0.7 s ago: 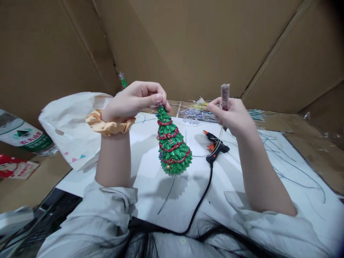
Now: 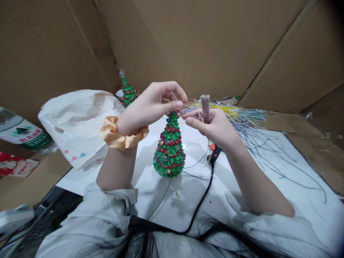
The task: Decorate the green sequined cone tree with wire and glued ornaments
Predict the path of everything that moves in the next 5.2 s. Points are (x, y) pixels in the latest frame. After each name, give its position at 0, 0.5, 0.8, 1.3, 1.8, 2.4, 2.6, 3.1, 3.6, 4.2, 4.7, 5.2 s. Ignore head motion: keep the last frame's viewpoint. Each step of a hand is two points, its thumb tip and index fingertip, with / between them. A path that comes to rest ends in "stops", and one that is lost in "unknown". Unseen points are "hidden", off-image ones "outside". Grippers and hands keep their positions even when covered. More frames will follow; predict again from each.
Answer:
green sequined cone tree: (170, 149) (168, 145) (174, 144) (174, 151) (173, 149) (174, 144) (176, 133) (173, 112) (169, 121) (178, 123) (162, 120) hidden
pointed metal tweezers: (206, 115) (202, 114) (199, 114) (193, 119) (193, 120) (186, 120) (185, 102) (187, 64) (211, 84) (232, 84) (210, 96) (212, 91)
thin yellow wire: (207, 143) (210, 147) (207, 148) (198, 149) (198, 149) (198, 148) (196, 136) (201, 131) (206, 126) (221, 124) (207, 133) (212, 123)
left hand: (190, 106)/(186, 104) (182, 97)/(177, 88) (185, 103)/(181, 90) (184, 109)/(184, 96) (184, 115)/(185, 101) (149, 75)/(144, 79) (144, 108)/(139, 113) (158, 127)/(164, 134) (149, 122)/(161, 118) (150, 126)/(162, 125) (142, 118)/(152, 112) unknown
right hand: (184, 120)/(183, 121) (183, 120)/(187, 127) (181, 121)/(185, 125) (174, 129)/(178, 128) (173, 131)/(180, 128) (172, 123)/(177, 120) (168, 107)/(180, 108) (164, 68)/(185, 74) (190, 79)/(197, 92) (208, 73)/(221, 91) (191, 90)/(201, 100) (203, 94)/(199, 100)

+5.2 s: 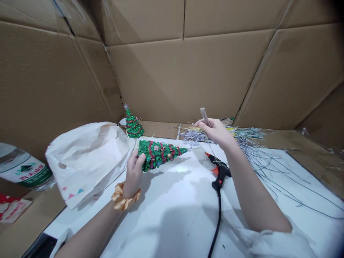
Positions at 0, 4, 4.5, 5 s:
pointed metal tweezers: (206, 120) (221, 159) stops
thin yellow wire: (211, 149) (164, 158) (164, 158) (163, 162)
right hand: (199, 124)/(196, 128) (182, 152)/(170, 151) (171, 154)/(166, 157) (167, 158)/(167, 161)

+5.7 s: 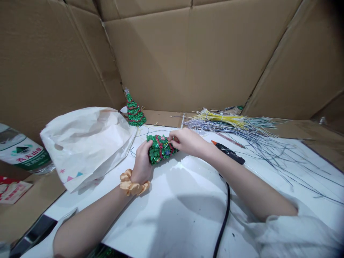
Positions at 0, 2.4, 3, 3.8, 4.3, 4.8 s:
green sequined cone tree: (162, 148) hidden (168, 149) (173, 153) stops
thin yellow wire: (167, 145) (174, 144) (177, 144) (181, 149) (184, 147) (181, 145)
right hand: (175, 142)/(172, 146) (178, 143)/(180, 145) (183, 141)/(186, 141) (189, 146)/(190, 146) (195, 145)/(194, 148) (191, 143)/(190, 147)

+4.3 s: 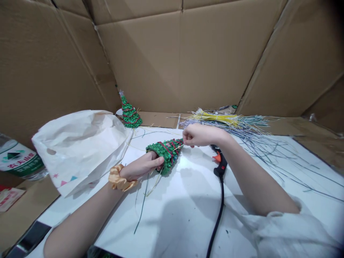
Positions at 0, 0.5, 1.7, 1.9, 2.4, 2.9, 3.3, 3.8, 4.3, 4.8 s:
thin yellow wire: (178, 148) (175, 146) (172, 149) (156, 188) stops
right hand: (189, 145)/(188, 148) (185, 143)/(185, 147) (179, 147)/(180, 149) (177, 148)/(178, 151) (179, 147)/(179, 151) (178, 147)/(179, 150) (175, 147)/(175, 149) (177, 146)/(176, 150) (174, 146)/(173, 150) (174, 146)/(172, 149)

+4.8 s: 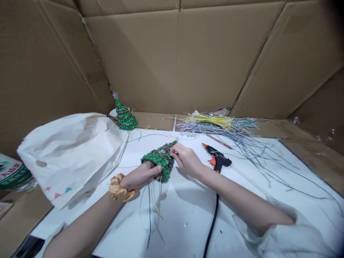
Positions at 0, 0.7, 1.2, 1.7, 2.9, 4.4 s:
black hot glue gun: (218, 158) (217, 157) (214, 153) (212, 157) (193, 163) (191, 170)
left hand: (164, 166)/(163, 169) (165, 164)/(167, 165) (165, 163)/(169, 157) (164, 164)/(168, 156) (163, 164)/(169, 153) (163, 163)/(168, 151)
right hand: (172, 153)/(170, 155) (214, 166)/(211, 168) (211, 170)/(219, 163) (207, 167)/(200, 166) (193, 171)/(200, 175) (195, 175)/(201, 177)

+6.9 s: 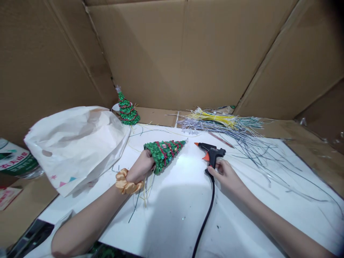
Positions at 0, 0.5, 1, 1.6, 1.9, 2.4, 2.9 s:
right hand: (209, 167)/(213, 168) (180, 167)/(175, 144) (171, 166)/(165, 144) (169, 163)/(174, 153) (170, 161)/(174, 158) stops

